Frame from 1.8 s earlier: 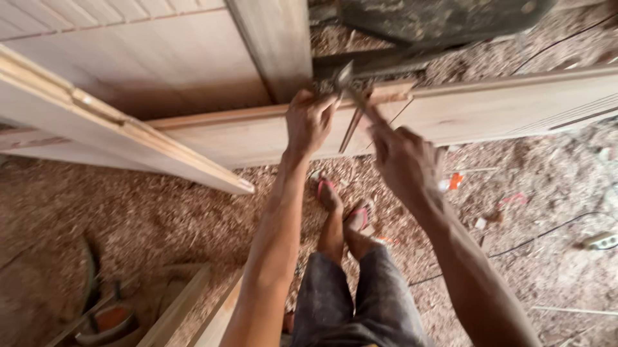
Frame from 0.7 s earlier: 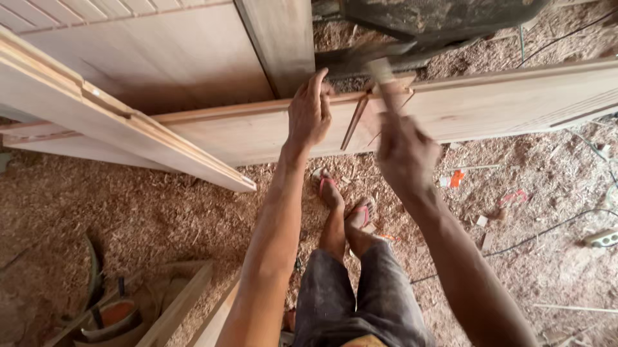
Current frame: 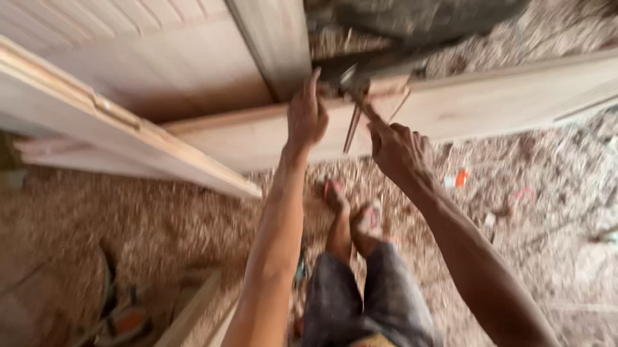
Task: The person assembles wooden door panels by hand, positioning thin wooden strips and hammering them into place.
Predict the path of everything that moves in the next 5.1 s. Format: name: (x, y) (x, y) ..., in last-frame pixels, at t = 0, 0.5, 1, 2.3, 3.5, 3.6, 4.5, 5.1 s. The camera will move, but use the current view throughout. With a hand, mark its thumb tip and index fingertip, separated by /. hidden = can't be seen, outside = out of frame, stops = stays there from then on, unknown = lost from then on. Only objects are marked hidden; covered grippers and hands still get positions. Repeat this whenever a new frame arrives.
hammer with wooden handle: (363, 102) (381, 81) (352, 102) (526, 149) (582, 168) (577, 161) (369, 178) (336, 192)
long grooved wooden door stile: (101, 125) (101, 125) (101, 125) (101, 125) (101, 125) (101, 125) (101, 125) outside
left hand: (319, 94)/(319, 67) (317, 95)/(316, 68) (318, 96)/(319, 67) (344, 86)/(339, 64) outside (594, 101)/(595, 105) (106, 148)/(137, 160) outside
right hand: (372, 128)/(366, 111) (372, 120)/(372, 91) (365, 125)/(358, 100) (527, 166)/(521, 180) (568, 182)/(564, 199) (565, 174)/(564, 192) (362, 205)/(372, 210) (338, 217)/(359, 223)

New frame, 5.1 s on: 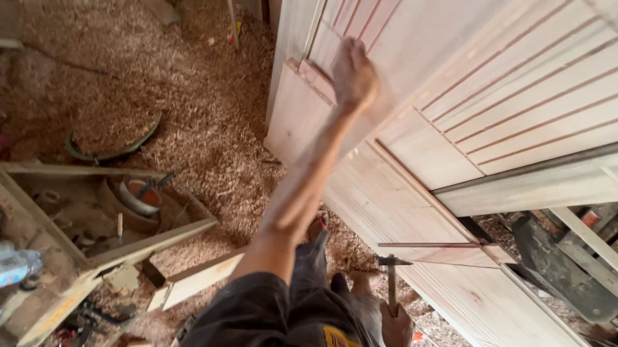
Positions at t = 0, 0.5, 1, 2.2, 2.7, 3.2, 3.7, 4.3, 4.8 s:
hammer with wooden handle: (392, 283) (399, 279) (402, 280) (385, 282) (374, 225) (359, 192) (372, 167) (373, 136) (359, 134)
long grooved wooden door stile: (425, 58) (251, 9) outside (261, 14) stops
left hand: (356, 43)/(359, 45) outside outside (367, 122)/(365, 120) (354, 116)/(354, 117) (354, 115)/(354, 116) (355, 119)/(356, 118) (353, 122)/(353, 124) (345, 131)/(345, 132)
right hand: (381, 300)/(386, 316) (389, 278)/(395, 292) (395, 275)/(401, 291) (377, 299)/(381, 312) (361, 237)/(358, 252) (347, 201)/(344, 219) (362, 181)/(361, 191) (364, 155)/(377, 145) (352, 157)/(368, 142)

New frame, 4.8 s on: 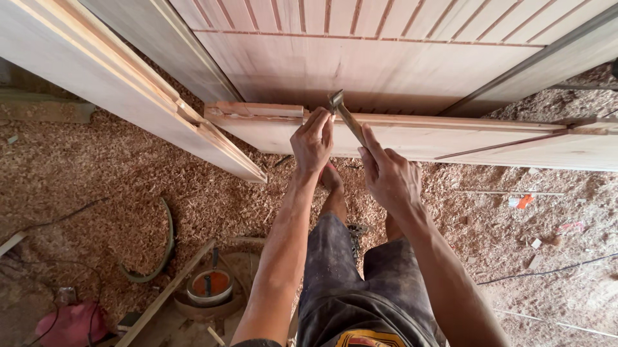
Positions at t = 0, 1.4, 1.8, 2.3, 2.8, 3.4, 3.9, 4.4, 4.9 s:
hammer with wooden handle: (351, 121) (362, 116) (358, 122) (348, 133) (361, 123) (354, 139) (358, 115) (353, 130) (356, 120)
left hand: (330, 116)/(331, 117) (330, 120)/(332, 120) (328, 122)/(331, 121) (328, 126)/(330, 124) (321, 121)/(315, 105) (321, 123)/(315, 109) (323, 119)/(317, 106) (325, 116)/(318, 101) (326, 111)/(322, 96)
right hand: (362, 152)/(368, 125) (371, 157)/(378, 131) (369, 162)/(374, 136) (365, 165)/(364, 139) (370, 159)/(376, 131) (365, 160)/(366, 132) (368, 159)/(374, 131) (363, 154)/(364, 128) (363, 147)/(365, 121)

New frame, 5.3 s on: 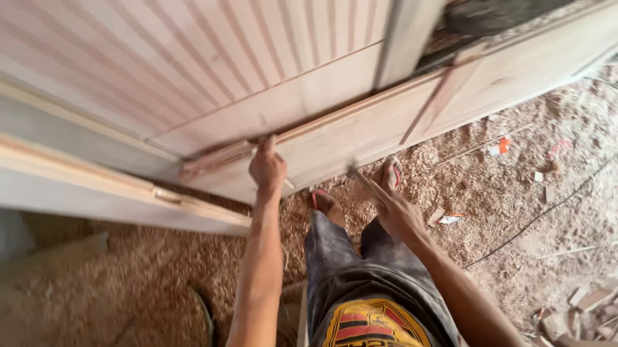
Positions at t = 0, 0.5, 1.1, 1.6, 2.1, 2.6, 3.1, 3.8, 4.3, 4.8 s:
hammer with wooden handle: (366, 184) (491, 266) (557, 314) outside outside outside outside outside outside outside
left hand: (272, 151)/(273, 135) (310, 124)/(304, 118) (385, 86)/(379, 92) (440, 176)/(433, 178) (587, 128)/(568, 125) outside outside outside outside outside
right hand: (377, 197)/(366, 179) (486, 276)/(490, 267) (572, 303)/(571, 305) (609, 286)/(595, 294) outside outside outside outside outside outside

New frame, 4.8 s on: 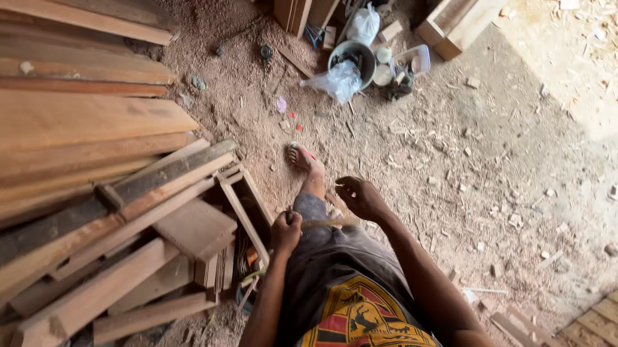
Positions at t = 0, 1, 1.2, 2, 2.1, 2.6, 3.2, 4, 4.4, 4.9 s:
hammer with wooden handle: (319, 224) (342, 180) (344, 178) (342, 179) (343, 180) (361, 184) (377, 248) outside outside outside
left hand: (297, 214)/(296, 219) (324, 178)/(317, 177) (323, 179)/(317, 179) (320, 181)/(315, 182) (320, 180)/(315, 181) (332, 181)/(323, 182) (361, 273)/(346, 276) outside outside outside
right hand: (338, 192)/(337, 186) (357, 78)/(355, 80) (357, 80)/(353, 78) (359, 69)/(359, 71) (359, 66)/(359, 68) (349, 26)/(345, 27) (325, 183)/(323, 185) outside outside outside

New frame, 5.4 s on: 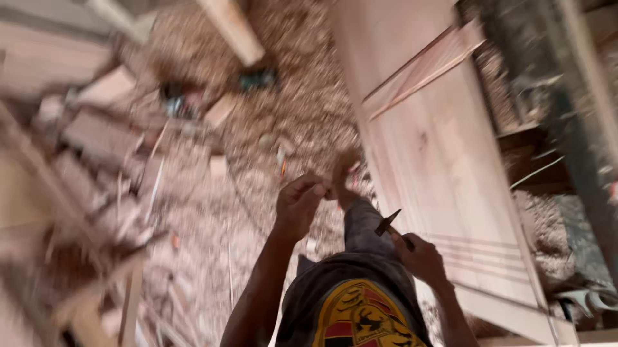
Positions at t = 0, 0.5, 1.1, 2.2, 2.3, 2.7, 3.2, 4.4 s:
hammer with wooden handle: (396, 233) (436, 116) (361, 116) outside outside outside outside outside
left hand: (319, 189)/(326, 186) outside outside outside outside outside outside outside
right hand: (395, 238)/(400, 247) (430, 119)/(433, 128) (359, 106)/(356, 119) outside/(400, 0) outside outside outside outside

